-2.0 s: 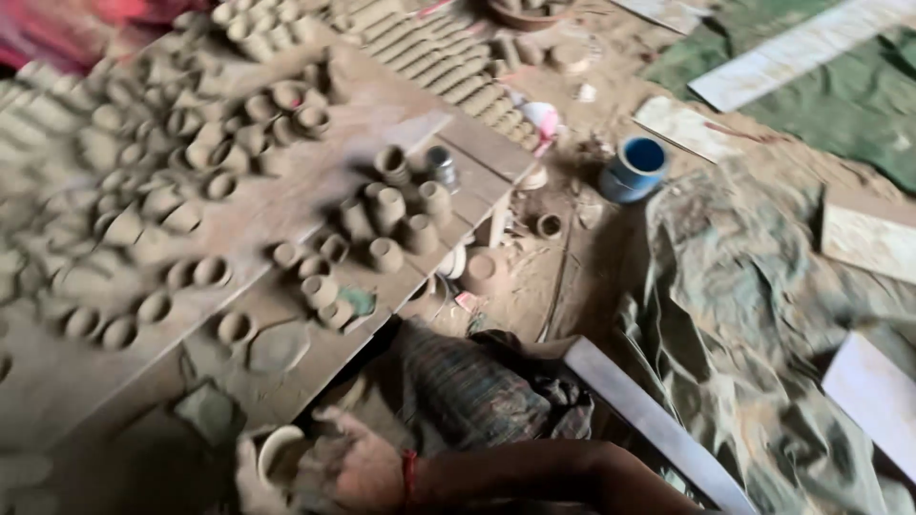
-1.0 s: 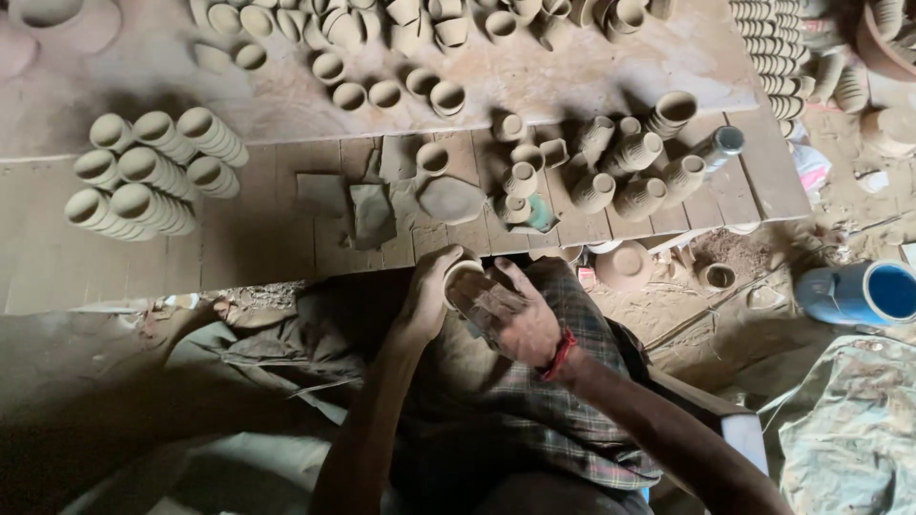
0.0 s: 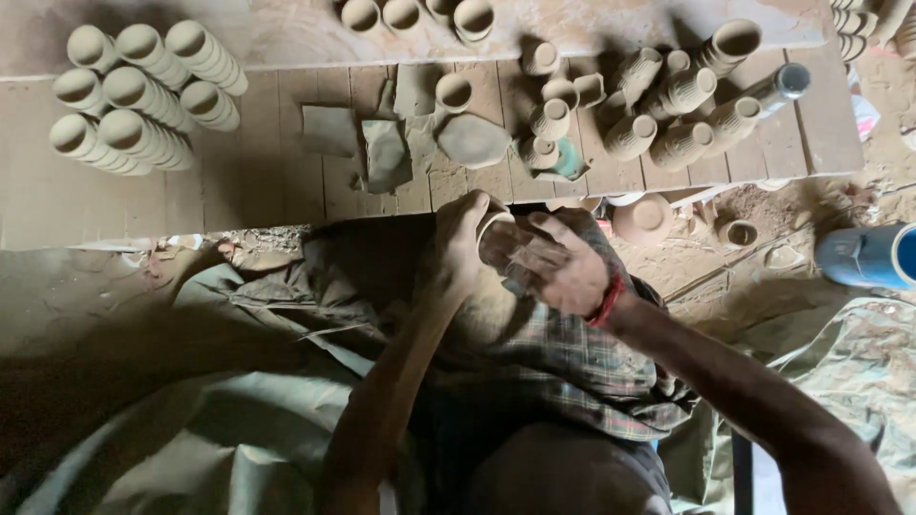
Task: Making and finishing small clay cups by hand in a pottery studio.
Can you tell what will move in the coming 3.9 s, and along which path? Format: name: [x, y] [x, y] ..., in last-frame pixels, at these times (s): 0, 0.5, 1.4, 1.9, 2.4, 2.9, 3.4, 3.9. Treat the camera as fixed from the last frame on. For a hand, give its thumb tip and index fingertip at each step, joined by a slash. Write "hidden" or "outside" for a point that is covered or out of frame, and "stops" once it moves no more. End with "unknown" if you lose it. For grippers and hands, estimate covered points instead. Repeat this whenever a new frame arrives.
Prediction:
small clay cup: [495, 237] [475, 230] [497, 242] [489, 232] [494, 233] [500, 228] [494, 234] [492, 234]
grey scrap of sandpaper: [515, 275] [566, 205] [508, 272] [518, 248] [517, 261] [523, 263] [513, 251] [514, 248]
left hand: [476, 196]/[501, 215] [451, 195]/[471, 196] [483, 200]/[502, 220] [481, 208]/[493, 212] [486, 206]/[494, 209] [479, 188]/[488, 184] [483, 194]/[507, 205] [478, 197]/[499, 209]
right hand: [524, 262]/[500, 249] [569, 234]/[561, 238] [518, 264]/[487, 251] [518, 287]/[499, 264] [499, 278]/[487, 271] [524, 254]/[505, 235] [508, 257]/[500, 266] [526, 253]/[516, 244]

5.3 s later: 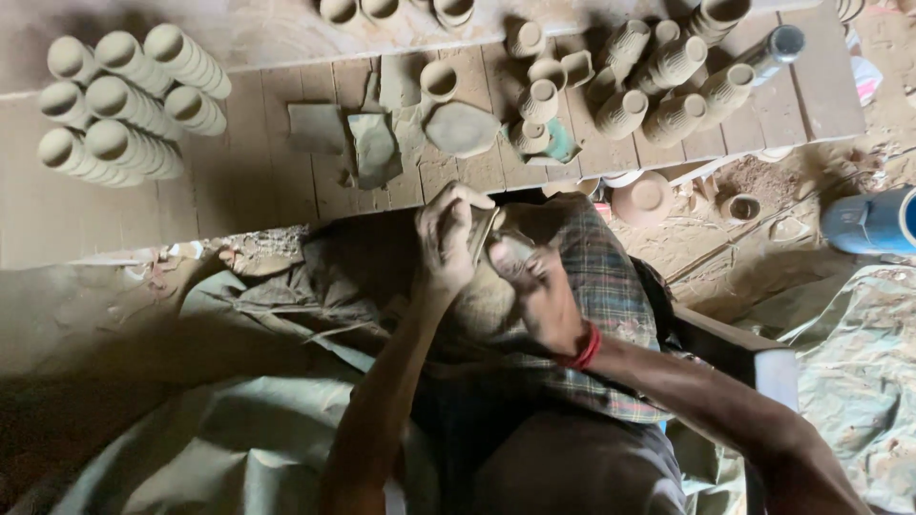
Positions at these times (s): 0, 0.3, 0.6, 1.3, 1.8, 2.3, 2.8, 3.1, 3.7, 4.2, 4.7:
small clay cup: [478, 232] [485, 235] [480, 226] [477, 232] [471, 231] [466, 232] [469, 231] [477, 232] [485, 217] [482, 222] [469, 210]
grey scrap of sandpaper: [511, 253] [498, 270] [514, 230] [497, 276] [496, 226] [492, 260] [498, 256] [501, 253] [508, 247] [501, 239] [495, 232]
left hand: [462, 196]/[485, 204] [463, 193]/[484, 201] [467, 196]/[484, 200] [457, 190]/[479, 203] [450, 196]/[472, 205] [446, 194]/[474, 209] [447, 201]/[472, 210] [457, 213]/[466, 203] [458, 192]/[464, 185] [462, 199]/[483, 199] [452, 192]/[480, 191]
right hand: [501, 262]/[489, 246] [503, 269]/[482, 255] [511, 233]/[519, 267] [495, 260]/[480, 237] [473, 274]/[462, 255] [487, 256]/[466, 245] [483, 260]/[482, 259] [488, 267]/[483, 261] [496, 254]/[480, 235] [501, 257]/[494, 253] [508, 239]/[494, 231]

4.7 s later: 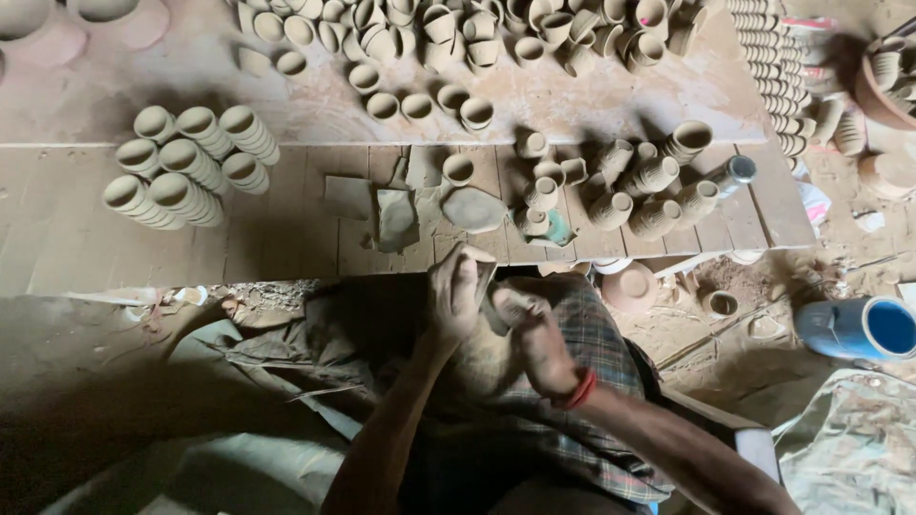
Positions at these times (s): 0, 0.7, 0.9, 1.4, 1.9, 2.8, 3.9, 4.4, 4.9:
small clay cup: [479, 280] [449, 263] [451, 272] [473, 290] [477, 289] [488, 288] [473, 307] [470, 315] [475, 317]
grey scrap of sandpaper: [497, 308] [522, 299] [556, 265] [489, 309] [491, 307] [495, 305] hidden [482, 349] [485, 351]
left hand: [468, 262]/[491, 266] [455, 248]/[459, 250] [431, 246]/[447, 240] [461, 256]/[482, 261] [459, 253]/[476, 259] [466, 265]/[478, 251] [461, 275]/[479, 284] [460, 281]/[478, 289] [464, 286]/[482, 295]
right hand: [508, 316]/[496, 306] [549, 291]/[522, 287] [575, 286]/[562, 275] [487, 305]/[472, 293] [484, 320]/[468, 300] [516, 311]/[494, 291] [480, 346]/[470, 325] stops

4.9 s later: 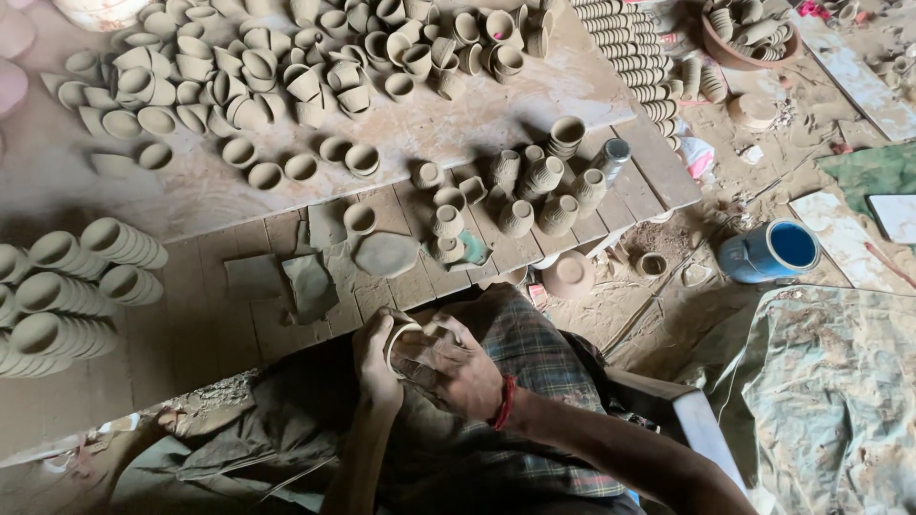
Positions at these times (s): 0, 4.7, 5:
small clay cup: [404, 348] [664, 423] [664, 422]
right hand: [415, 380]/[395, 365] [640, 472]/[646, 437] [643, 470]/[647, 437]

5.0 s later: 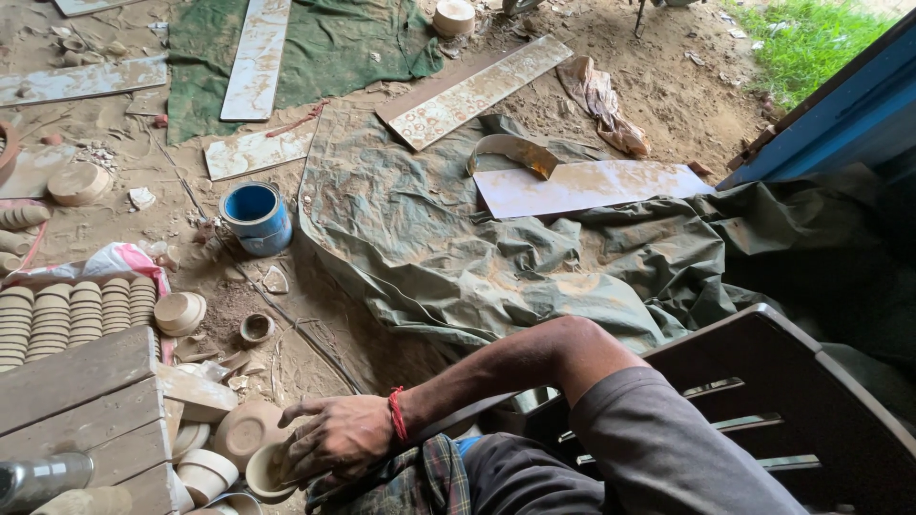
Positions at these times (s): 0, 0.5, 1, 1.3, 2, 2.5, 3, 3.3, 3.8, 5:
small clay cup: [272, 471] [272, 458] [224, 491] outside outside outside outside outside outside outside
right hand: [323, 494]/[291, 485] [316, 483]/[291, 478] [276, 491]/[243, 498] outside outside outside outside outside outside outside

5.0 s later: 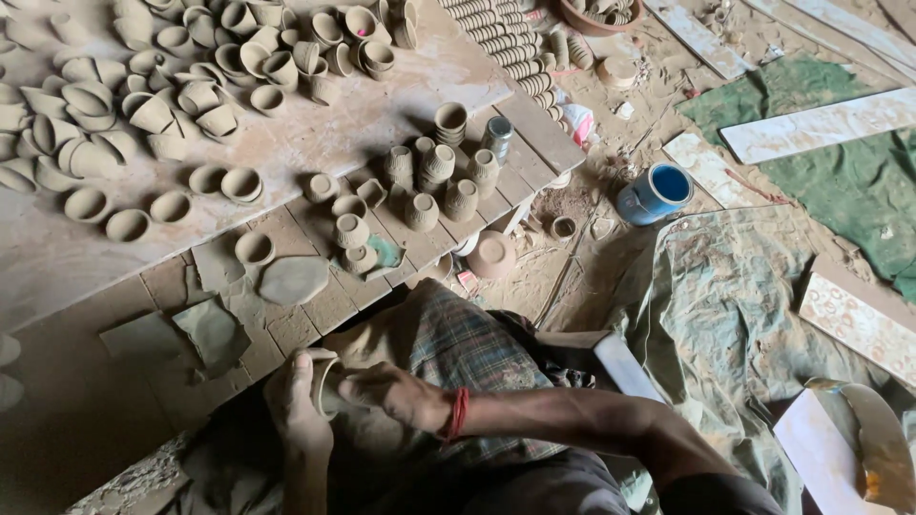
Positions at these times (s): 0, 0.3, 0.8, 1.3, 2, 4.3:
grey scrap of sandpaper: [348, 386] [376, 322] [339, 387] [339, 378] hidden hidden
left hand: [296, 356]/[324, 352] [295, 364]/[301, 350] [293, 359]/[319, 355] [291, 358]/[316, 354] [301, 354]/[327, 356] unknown
right hand: [350, 389]/[348, 389] [408, 342]/[397, 338] [353, 379]/[323, 394] [369, 402]/[357, 393] [353, 420]/[337, 400] unknown

